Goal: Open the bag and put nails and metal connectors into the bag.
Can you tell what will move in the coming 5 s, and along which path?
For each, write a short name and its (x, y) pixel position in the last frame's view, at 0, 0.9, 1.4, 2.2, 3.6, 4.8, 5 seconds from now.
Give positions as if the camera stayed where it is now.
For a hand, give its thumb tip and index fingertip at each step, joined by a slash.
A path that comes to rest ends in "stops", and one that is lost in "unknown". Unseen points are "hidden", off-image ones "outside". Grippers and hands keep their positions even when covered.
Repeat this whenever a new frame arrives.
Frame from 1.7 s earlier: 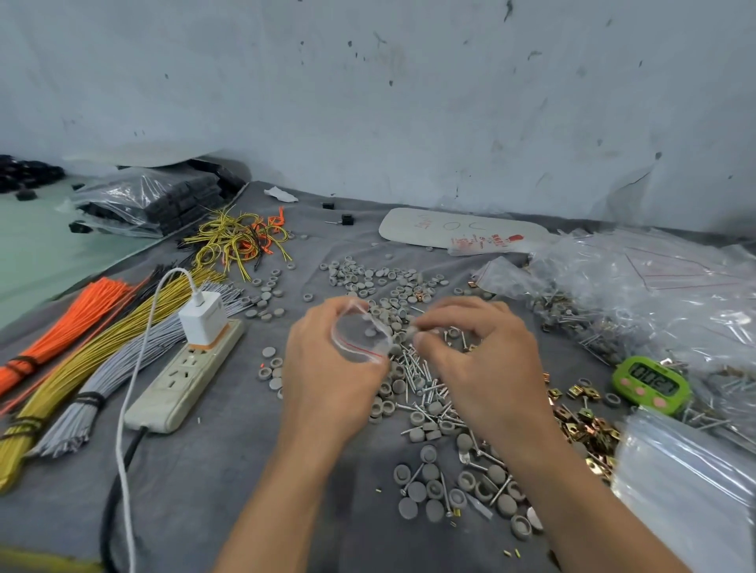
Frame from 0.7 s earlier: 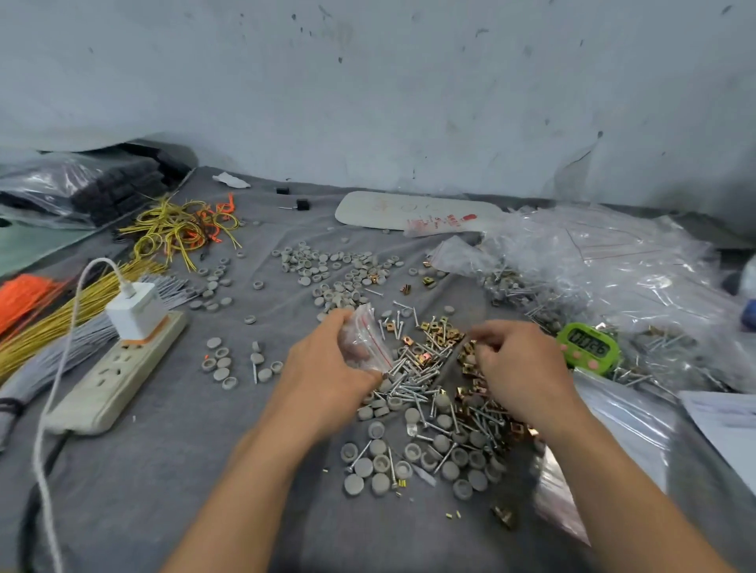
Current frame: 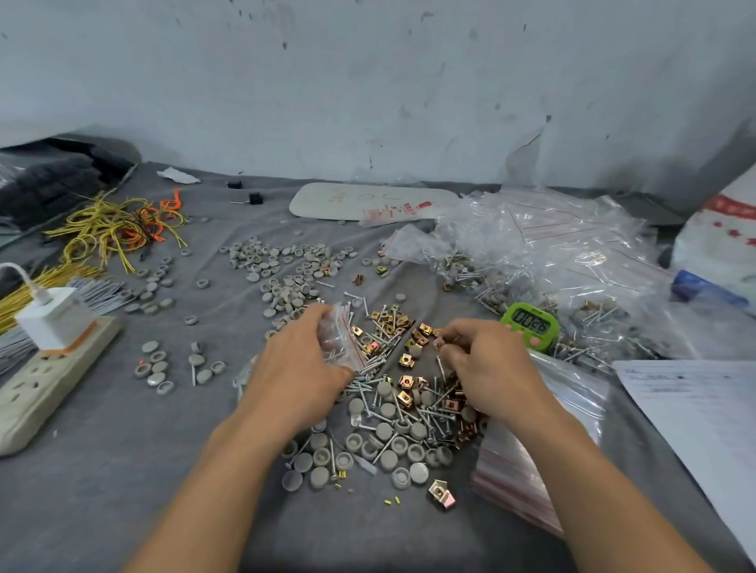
small clear zip bag with red stripe: (341, 338) (348, 346) (348, 345) (345, 344) (305, 309) (274, 306) (275, 307)
left hand: (352, 362)/(341, 318) (355, 375)/(341, 303) (353, 371)/(339, 302) (353, 369)/(336, 299) (343, 334)/(329, 288) (293, 317)/(280, 297) (291, 322)/(280, 301)
right hand: (444, 345)/(435, 350) (426, 374)/(406, 370) (437, 368)/(435, 345) (415, 355)/(394, 316) (421, 355)/(413, 355) (370, 337)/(353, 344) (371, 348)/(359, 352)

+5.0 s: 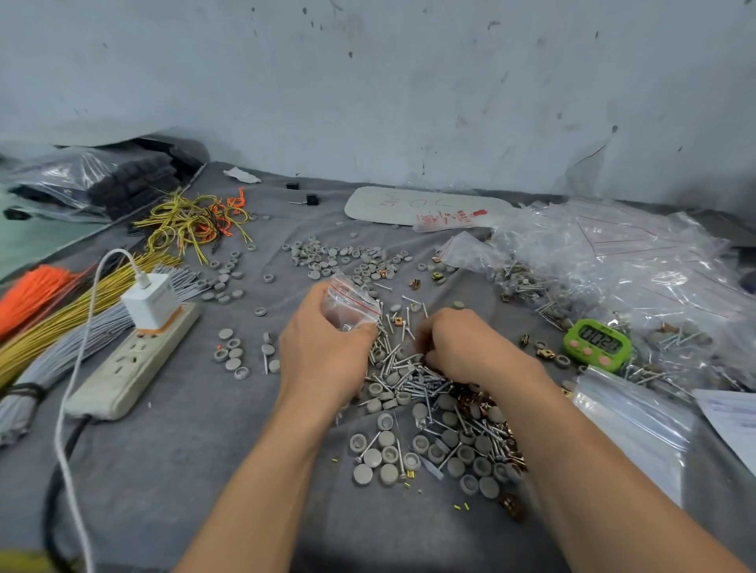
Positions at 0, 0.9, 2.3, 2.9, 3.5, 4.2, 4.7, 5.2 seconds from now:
small clear zip bag with red stripe: (351, 305) (413, 332) (386, 315) (382, 315) (400, 321) (413, 333) (378, 310) (379, 313)
left hand: (365, 321)/(356, 300) (428, 363)/(430, 313) (404, 338)/(402, 304) (403, 339)/(399, 305) (419, 345)/(413, 310) (429, 358)/(429, 314) (398, 335)/(391, 306) (401, 330)/(391, 303)
right hand: (432, 353)/(420, 355) (417, 331)/(418, 314) (490, 356)/(463, 353) (462, 357)/(456, 356) (461, 333)/(455, 314) (419, 329)/(416, 312) (459, 337)/(454, 319) (462, 334)/(455, 341)

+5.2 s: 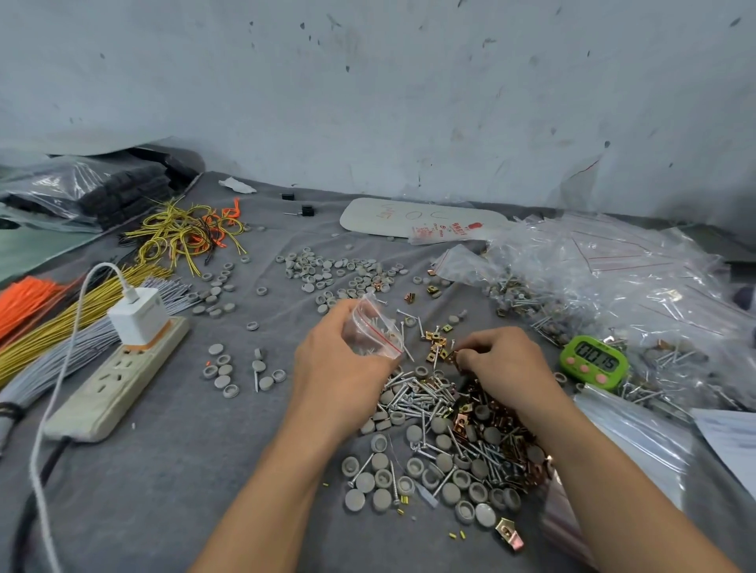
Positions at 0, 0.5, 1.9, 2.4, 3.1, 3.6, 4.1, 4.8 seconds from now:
small clear zip bag with red stripe: (373, 331) (384, 333) (390, 331) (372, 325) (385, 332) (367, 321) (370, 324) (380, 330)
brass metal connector: (455, 356) (476, 359) hidden hidden hidden hidden hidden hidden
left hand: (396, 348)/(385, 321) (402, 355)/(398, 323) (431, 354)/(403, 321) (410, 339)/(385, 313) (423, 351)/(396, 324) (402, 341)/(385, 320) (411, 346)/(390, 319) (415, 353)/(398, 322)
right hand: (458, 351)/(451, 358) (477, 361)/(473, 361) (434, 294)/(427, 294) (428, 349)/(427, 351) (417, 298)/(413, 312) (452, 352)/(449, 358) (463, 386)/(451, 378) (468, 362)/(453, 342)

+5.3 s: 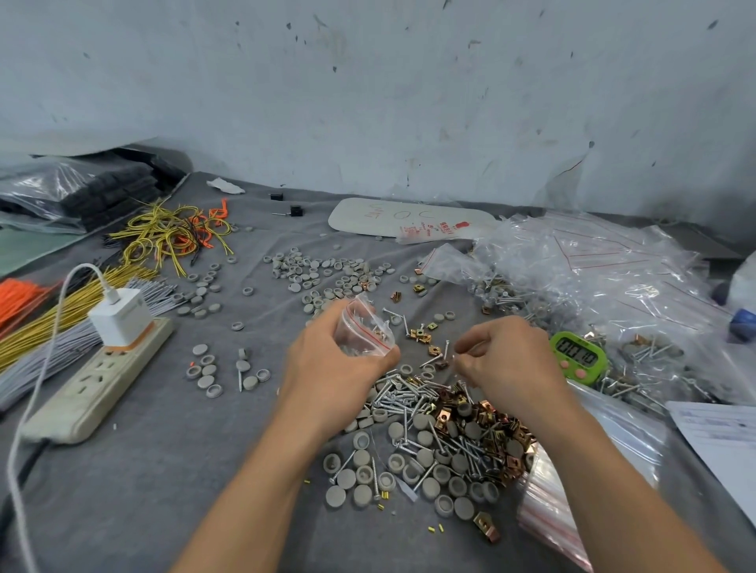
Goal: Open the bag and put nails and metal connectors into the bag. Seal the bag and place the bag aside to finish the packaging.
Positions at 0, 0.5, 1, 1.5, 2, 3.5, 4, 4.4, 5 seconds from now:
small clear zip bag with red stripe: (364, 330) (376, 340) (372, 344) (350, 343) (385, 356) (397, 367) (400, 365) (405, 360) (397, 375)
left hand: (399, 350)/(382, 318) (404, 375)/(392, 319) (395, 410)/(364, 275) (383, 342)/(362, 312) (351, 322)/(352, 321) (391, 341)/(389, 331) (389, 326)/(388, 324) (373, 316)/(382, 320) (409, 334)/(409, 331)
right hand: (452, 356)/(451, 352) (400, 320)/(381, 306) (372, 384)/(370, 319) (367, 374)/(360, 355) (418, 321)/(416, 319) (406, 334)/(405, 332) (416, 335)/(422, 340) (433, 319)/(423, 326) (399, 331)/(397, 339)

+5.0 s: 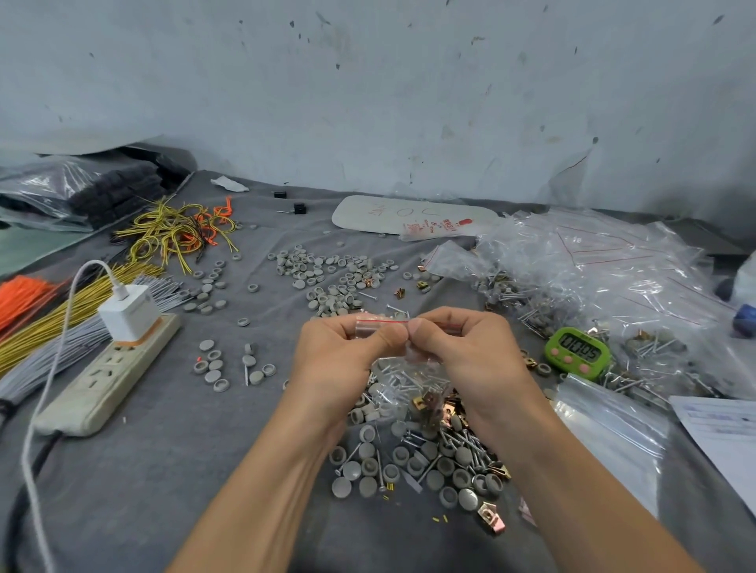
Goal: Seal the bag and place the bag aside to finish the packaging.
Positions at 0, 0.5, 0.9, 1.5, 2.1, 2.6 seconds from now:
small clear zip bag with red stripe: (402, 369) (406, 351) (461, 306) (607, 340) (610, 344) (679, 341)
left hand: (414, 328)/(414, 326) (389, 302)/(402, 314) (426, 360)/(428, 347) (596, 371)/(590, 364) (575, 360)/(588, 357) (537, 348)/(541, 327)
right hand: (403, 326)/(402, 334) (401, 352)/(396, 346) (447, 332)/(439, 331) (605, 370)/(590, 357) (622, 370)/(615, 366) outside

